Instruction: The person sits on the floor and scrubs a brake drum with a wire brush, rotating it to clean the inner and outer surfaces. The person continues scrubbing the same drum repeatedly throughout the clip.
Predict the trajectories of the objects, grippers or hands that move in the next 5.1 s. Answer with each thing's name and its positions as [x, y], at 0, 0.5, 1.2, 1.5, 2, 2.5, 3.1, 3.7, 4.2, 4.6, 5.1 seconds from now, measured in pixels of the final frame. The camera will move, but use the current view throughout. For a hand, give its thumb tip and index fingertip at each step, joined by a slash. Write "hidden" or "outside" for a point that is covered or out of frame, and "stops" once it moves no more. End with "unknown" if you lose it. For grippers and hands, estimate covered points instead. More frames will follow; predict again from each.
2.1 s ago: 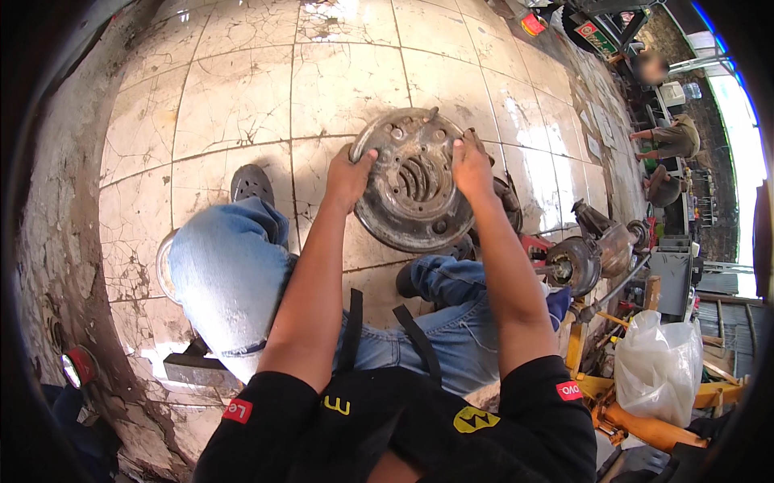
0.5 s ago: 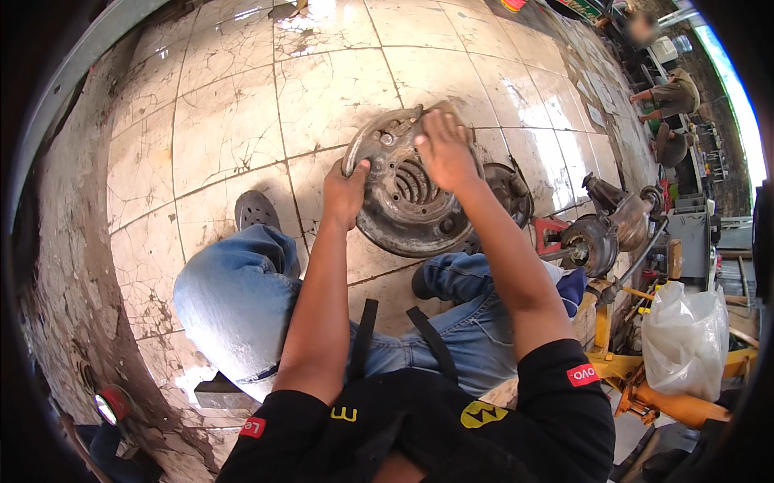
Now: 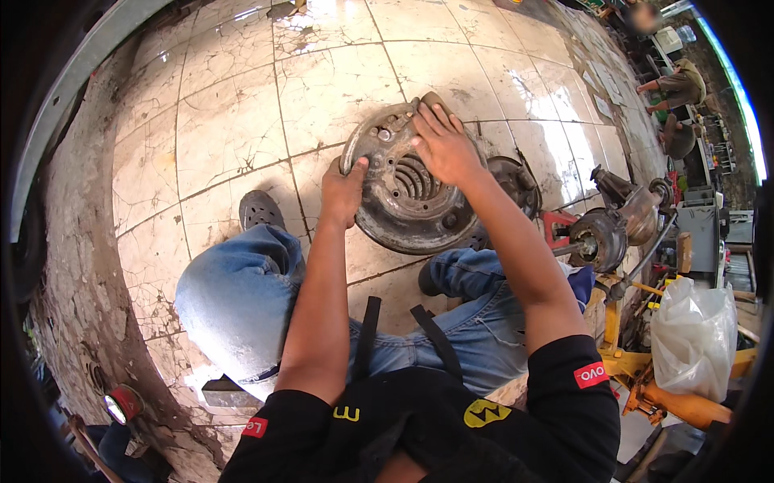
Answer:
brown piece of sandpaper: [433, 104] [437, 99] [436, 101] [430, 102] [423, 104] [431, 105] [442, 107] [441, 105] [449, 107] stops
right hand: [418, 129]/[422, 104] [417, 129]/[426, 105] [426, 106]/[428, 97] [427, 98]/[429, 103] [424, 105]/[428, 110] [428, 108]/[428, 108] [432, 114]/[435, 104] [417, 118]/[426, 100] [425, 121]/[435, 101] [414, 122]/[423, 104] [429, 126]/[435, 105]

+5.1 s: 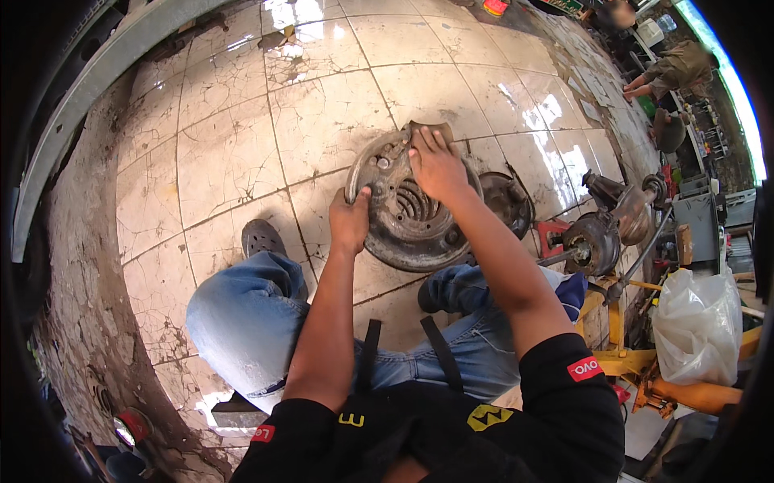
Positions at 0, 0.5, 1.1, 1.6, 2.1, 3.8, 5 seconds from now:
brown piece of sandpaper: [432, 133] [431, 132] [438, 135] [435, 128] [438, 121] [458, 153] [469, 153]
right hand: [414, 152]/[419, 131] [410, 154]/[417, 132] [413, 145]/[427, 126] [406, 159]/[419, 134] [435, 125]/[433, 123] [438, 157]/[455, 149] [434, 160]/[454, 141]

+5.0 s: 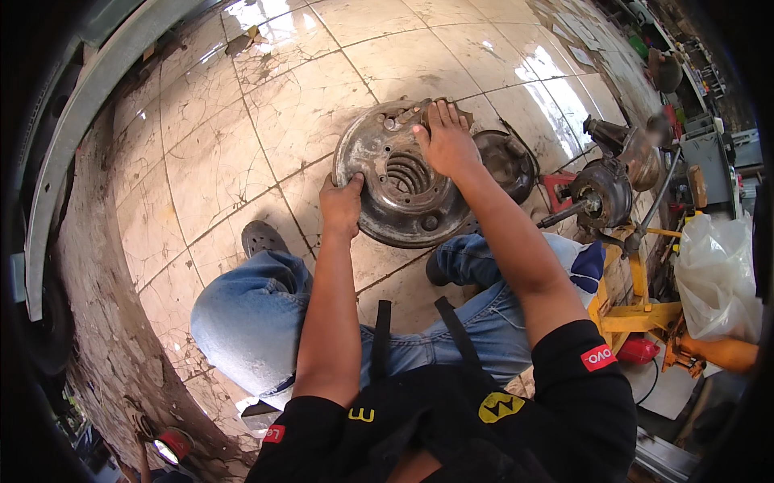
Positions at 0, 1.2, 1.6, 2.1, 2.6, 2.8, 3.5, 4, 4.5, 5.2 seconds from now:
brown piece of sandpaper: [452, 114] [447, 107] [443, 98] [446, 100] [433, 105] [435, 104] [437, 105] [439, 103] stops
right hand: [417, 127]/[435, 103] [425, 128]/[433, 106] [427, 115]/[435, 96] [444, 103]/[446, 100] [441, 104]/[441, 110] [434, 102]/[441, 110] [440, 102]/[443, 107] [438, 104]/[439, 103] [433, 115]/[437, 100] [420, 124]/[429, 101]

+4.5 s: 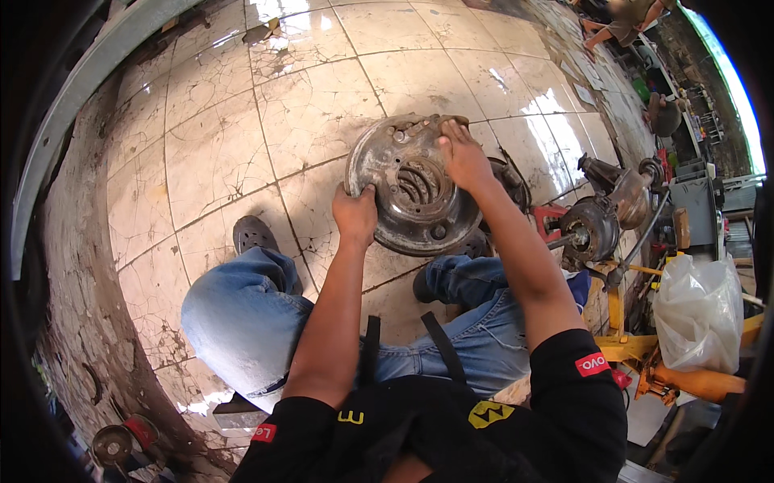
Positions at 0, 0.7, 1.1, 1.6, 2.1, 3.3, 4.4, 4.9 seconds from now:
brown piece of sandpaper: [455, 123] [452, 121] [457, 121] [461, 122] [459, 120] [458, 118] [497, 110] [447, 129]
right hand: [443, 136]/[447, 121] [428, 143]/[439, 122] [432, 133]/[447, 118] [436, 128]/[453, 116] [449, 135]/[451, 118] [441, 128]/[457, 119] [488, 115]/[492, 112] [436, 132]/[444, 129]

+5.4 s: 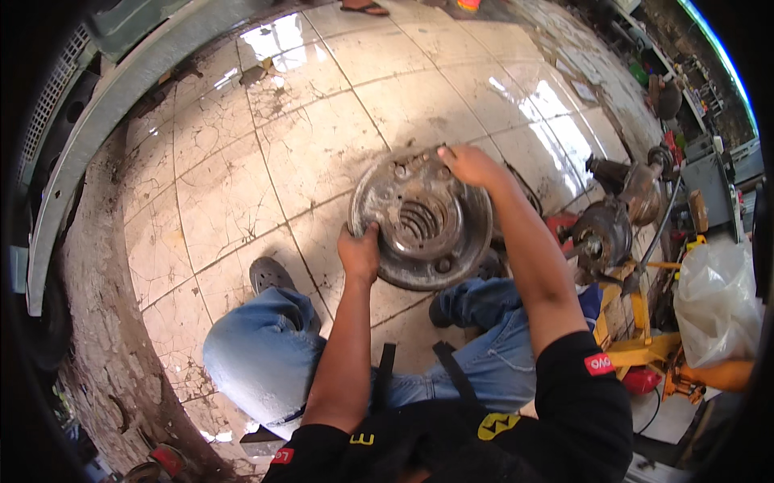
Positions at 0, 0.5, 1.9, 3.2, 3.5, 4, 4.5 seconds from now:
right hand: [438, 153]/[444, 158] [446, 152]/[451, 152] [452, 146]/[452, 158] [458, 144]/[460, 162] [461, 141]/[467, 161] [456, 135]/[462, 157] [466, 135]/[467, 158]

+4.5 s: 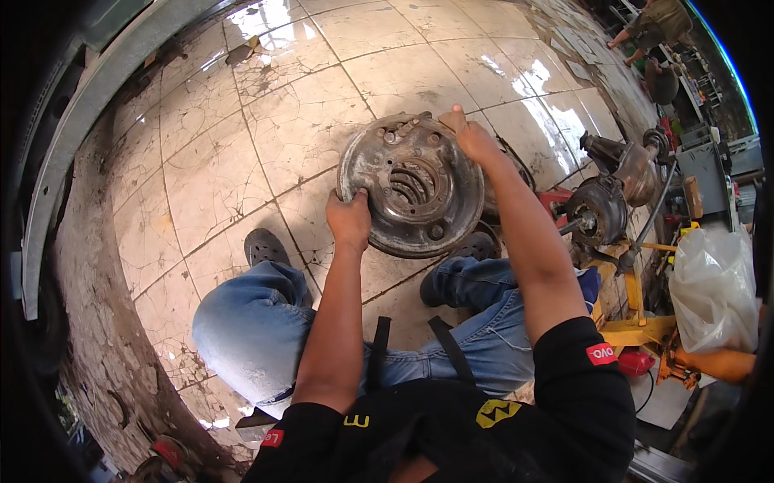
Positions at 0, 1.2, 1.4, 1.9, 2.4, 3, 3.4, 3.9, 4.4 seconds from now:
round metal brake drum plate: [411, 186] [413, 180] [416, 186] [404, 182] [403, 188] [398, 197] [403, 198] [404, 197] [412, 199]
brown piece of sandpaper: [450, 120] [437, 122] [446, 131] [458, 144] [499, 163] [492, 166] [471, 152] [451, 146] [471, 141]
left hand: [360, 190]/[354, 188] [370, 189]/[361, 186] [371, 189]/[362, 186] [357, 189]/[346, 183] [357, 192]/[361, 190] [335, 188]/[343, 186] [347, 182]/[340, 179] [360, 187]/[356, 187] [365, 192]/[367, 190]
right hand: [454, 104]/[456, 128] [410, 145]/[416, 124] [420, 152]/[430, 132] [475, 135]/[474, 130] [523, 165]/[509, 168] [514, 165]/[497, 168] [478, 156]/[475, 155] [444, 171]/[457, 146] [467, 160]/[472, 138]

